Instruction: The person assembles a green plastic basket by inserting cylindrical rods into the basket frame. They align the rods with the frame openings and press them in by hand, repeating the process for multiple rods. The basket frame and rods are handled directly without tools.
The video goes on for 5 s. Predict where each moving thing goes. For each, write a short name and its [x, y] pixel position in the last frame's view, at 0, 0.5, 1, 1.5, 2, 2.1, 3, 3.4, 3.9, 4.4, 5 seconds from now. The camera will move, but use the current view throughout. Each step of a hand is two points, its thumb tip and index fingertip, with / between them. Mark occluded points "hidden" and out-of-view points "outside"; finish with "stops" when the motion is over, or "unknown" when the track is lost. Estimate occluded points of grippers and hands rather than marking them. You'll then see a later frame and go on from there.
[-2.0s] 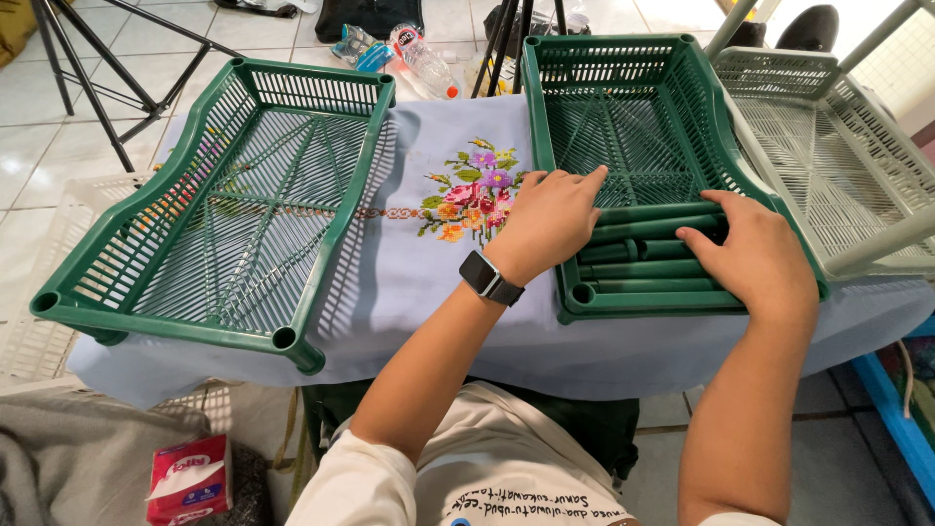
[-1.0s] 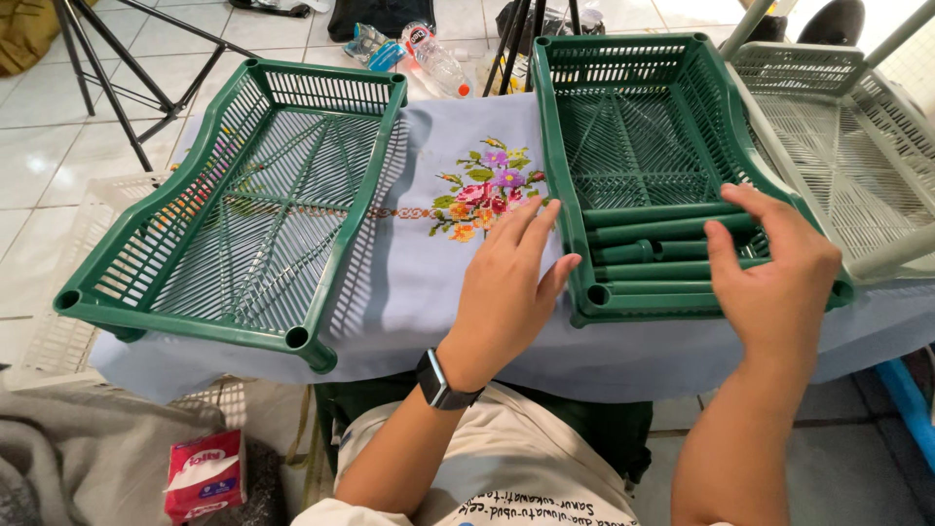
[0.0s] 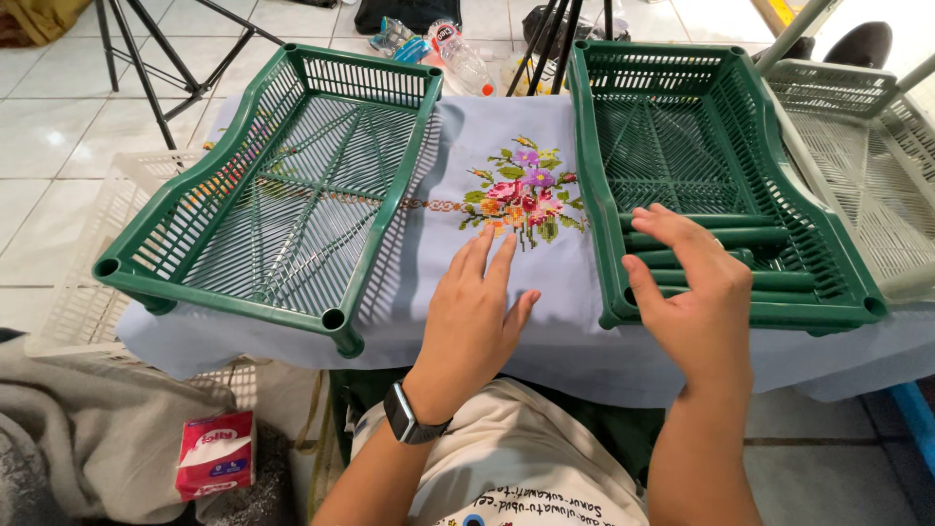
green slotted plastic basket tray: [289, 190] [289, 190] [289, 190] [289, 190] [289, 190] [287, 191] [318, 180] [333, 158] [324, 163] [365, 157] [406, 144]
short green plastic leg tube: [158, 305] [158, 305] [158, 305] [158, 305] [158, 305] [158, 305] hidden hidden [389, 369] [436, 347] [458, 328]
left hand: [534, 297]/[508, 235] [500, 320]/[476, 251] [360, 316]/[330, 280] [334, 353]/[276, 281] [355, 349]/[310, 312] [359, 347]/[315, 317] [371, 274]/[342, 261] [360, 271]/[333, 251] [310, 277]/[291, 270] [316, 264]/[306, 245] [378, 235]/[367, 216]
right hand: [630, 257]/[642, 220] [571, 284]/[576, 246] [535, 301]/[535, 267] [532, 298]/[534, 264] [535, 302]/[536, 267] [535, 303]/[536, 268] [532, 308]/[533, 269] [537, 315]/[536, 287] [502, 341]/[495, 305] [479, 350]/[469, 308] [475, 343]/[477, 308]

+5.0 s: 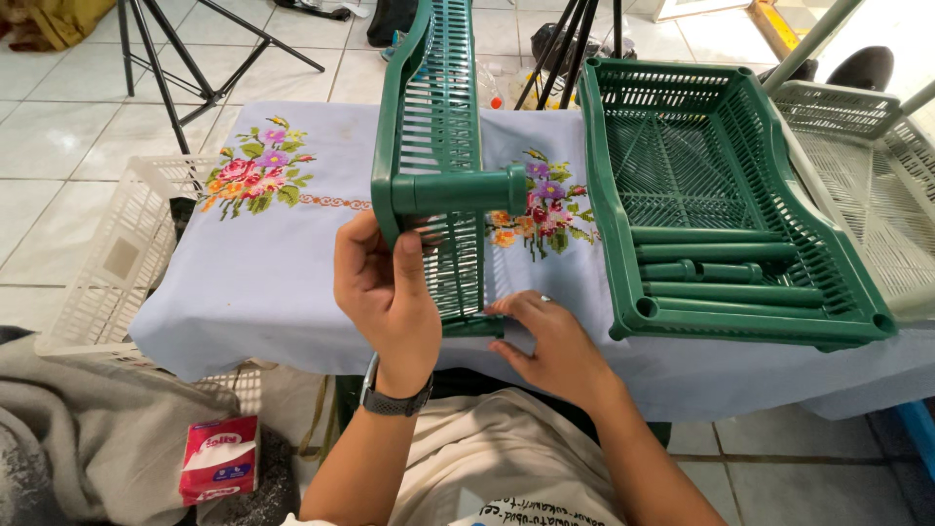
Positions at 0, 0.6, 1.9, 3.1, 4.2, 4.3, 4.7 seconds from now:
green slotted plastic basket tray: [435, 146] [460, 143] [463, 146] [463, 146] [461, 132] [463, 129] [453, 133]
short green plastic leg tube: [479, 327] [485, 313] [485, 312] [486, 313] [489, 309] [492, 308] [484, 312]
left hand: [411, 232]/[398, 214] [447, 285]/[455, 280] [453, 300]/[456, 286] [452, 300]/[457, 286] [457, 293]/[462, 283] stops
right hand: [492, 344]/[496, 309] [496, 328]/[496, 298] [491, 327]/[493, 296] [492, 328]/[494, 296] [497, 326]/[501, 290] [501, 323]/[502, 289] [507, 317]/[500, 294]

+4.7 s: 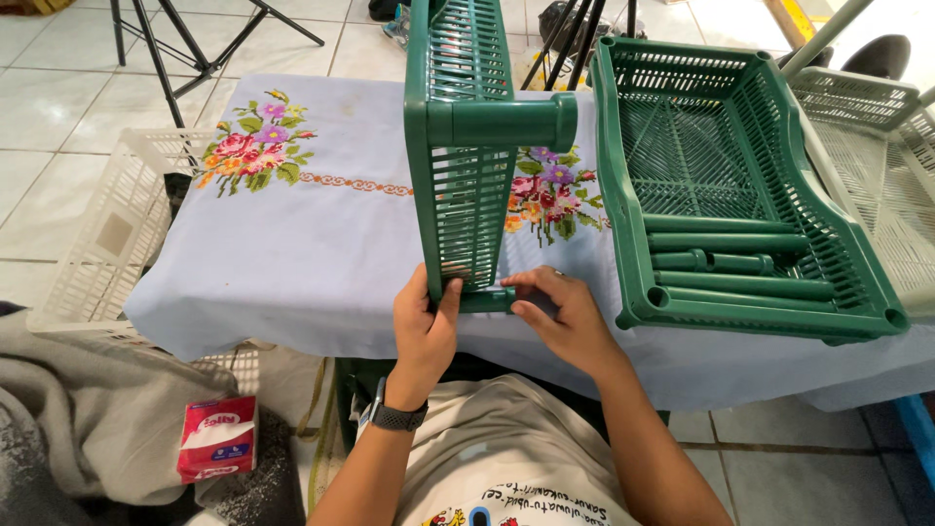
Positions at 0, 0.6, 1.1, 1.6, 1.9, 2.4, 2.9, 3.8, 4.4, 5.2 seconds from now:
green slotted plastic basket tray: [463, 114] [461, 116] [465, 116] [461, 122] [456, 126] [452, 127] [466, 129] [474, 138] [437, 142] [434, 149]
short green plastic leg tube: [488, 301] [492, 303] [491, 303] [490, 304] [490, 305] [497, 305] [501, 305] [498, 308] [500, 308] [505, 325]
left hand: [458, 278]/[463, 270] [459, 278]/[464, 271] [460, 278]/[465, 273] [457, 280]/[462, 270] [456, 281]/[462, 271] [455, 280]/[460, 270] [450, 279]/[453, 279] [432, 284]/[432, 282] [393, 290]/[392, 281] [378, 292]/[385, 269]
right hand: [512, 307]/[505, 283] [508, 322]/[507, 289] [505, 325]/[506, 287] [504, 323]/[509, 289] [505, 320]/[510, 292] [511, 315]/[520, 290] [520, 316]/[524, 289] [515, 318]/[517, 291] [516, 318]/[518, 293] [521, 343]/[521, 307]

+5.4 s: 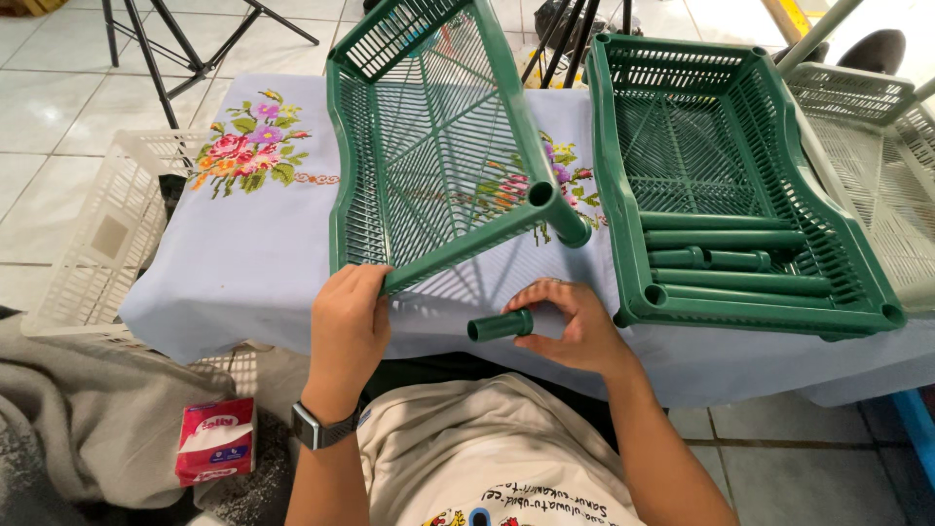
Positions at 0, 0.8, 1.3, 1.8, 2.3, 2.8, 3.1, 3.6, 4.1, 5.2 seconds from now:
short green plastic leg tube: [500, 326] [495, 325] [498, 319] [503, 319] [505, 326] [505, 327] [501, 327] [505, 333] [509, 330] [523, 332]
left hand: [381, 295]/[388, 271] [404, 294]/[429, 266] [436, 302]/[438, 266] [480, 333]/[484, 307] [488, 342]/[484, 331] [490, 345]/[486, 335] [483, 342]/[478, 328] [484, 344]/[476, 321] [488, 345]/[475, 333] [500, 345]/[485, 330]
right hand: [517, 343]/[516, 310] [516, 344]/[510, 308] [517, 343]/[513, 304] [519, 345]/[516, 305] [523, 349]/[515, 308] [523, 350]/[515, 309] [518, 351]/[514, 311] [528, 360]/[520, 319] [536, 346]/[522, 314] [545, 364]/[546, 312]

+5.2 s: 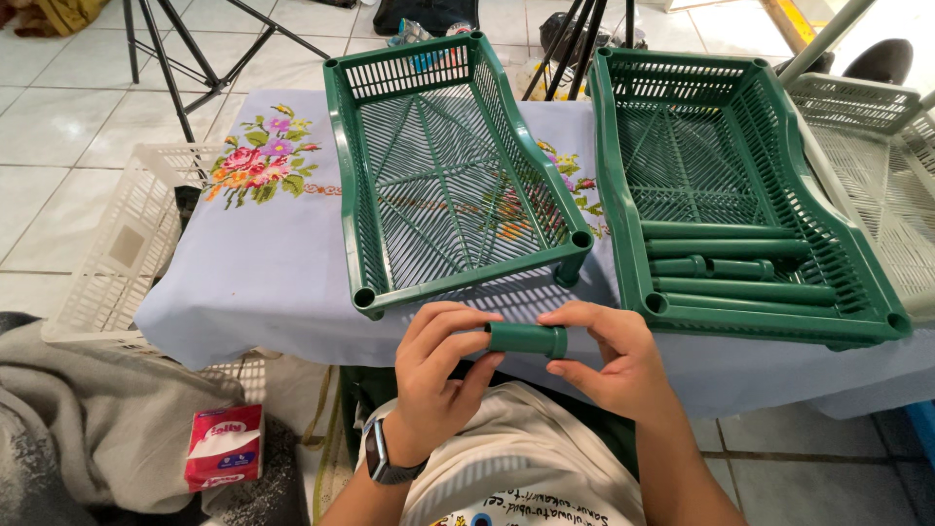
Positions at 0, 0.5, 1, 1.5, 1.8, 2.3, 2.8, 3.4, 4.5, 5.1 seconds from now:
short green plastic leg tube: [526, 339] [535, 341] [558, 334] [589, 325] [617, 324] [682, 312] [732, 306] [770, 282] [804, 261] [793, 264]
left hand: [502, 352]/[487, 337] [513, 352]/[495, 337] [531, 343]/[517, 326] [555, 336]/[545, 319] [577, 337]/[572, 318] [628, 333]/[627, 314] [673, 332]/[670, 315] [705, 316]/[707, 290] [683, 327]/[686, 308] [679, 326]/[685, 308]
right hand: [548, 371]/[549, 320] [554, 375]/[556, 322] [571, 371]/[576, 318] [599, 362]/[605, 305] [628, 358]/[641, 302] [692, 336]/[710, 291] [729, 328]/[756, 282] [771, 307]/[787, 265] [820, 278]/[824, 253] [802, 280]/[810, 259]

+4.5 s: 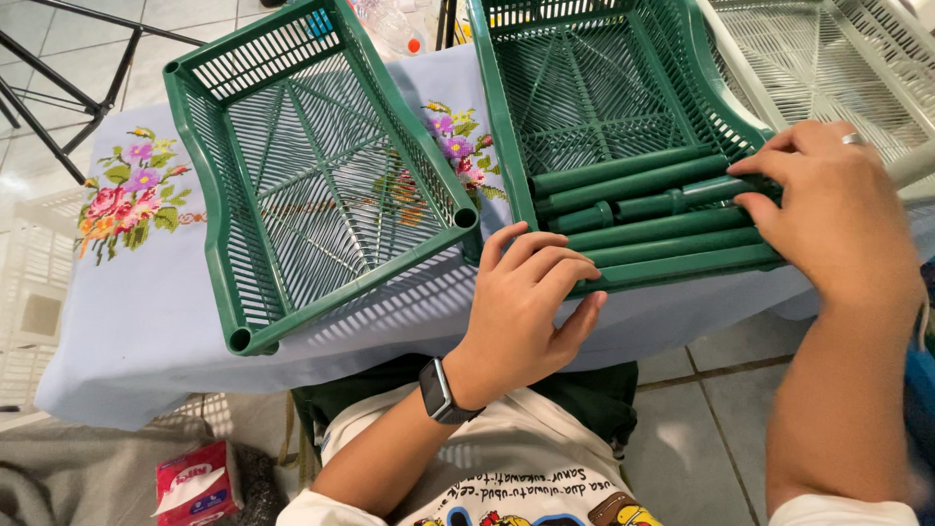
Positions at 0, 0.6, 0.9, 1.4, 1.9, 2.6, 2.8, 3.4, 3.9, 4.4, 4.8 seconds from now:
short green plastic leg tube: [717, 190] [711, 193] [709, 195] [706, 195] [706, 194] [699, 203] stops
left hand: [596, 295]/[592, 276] [593, 295]/[591, 276] [592, 297]/[590, 275] [590, 297]/[591, 274] [591, 300]/[591, 274] [580, 325]/[588, 281] [574, 325]/[580, 283] [555, 329]/[558, 281] [514, 320]/[511, 275] [459, 305]/[445, 262] [437, 300]/[416, 261]
right hand: [745, 200]/[744, 172] [730, 204]/[735, 179] [729, 201]/[729, 174] [729, 199]/[726, 179] [728, 197]/[724, 176] [728, 187]/[737, 175] [712, 195]/[720, 179] [674, 209]/[679, 186] [590, 239]/[591, 215] [497, 281]/[484, 235] [465, 294]/[444, 220]

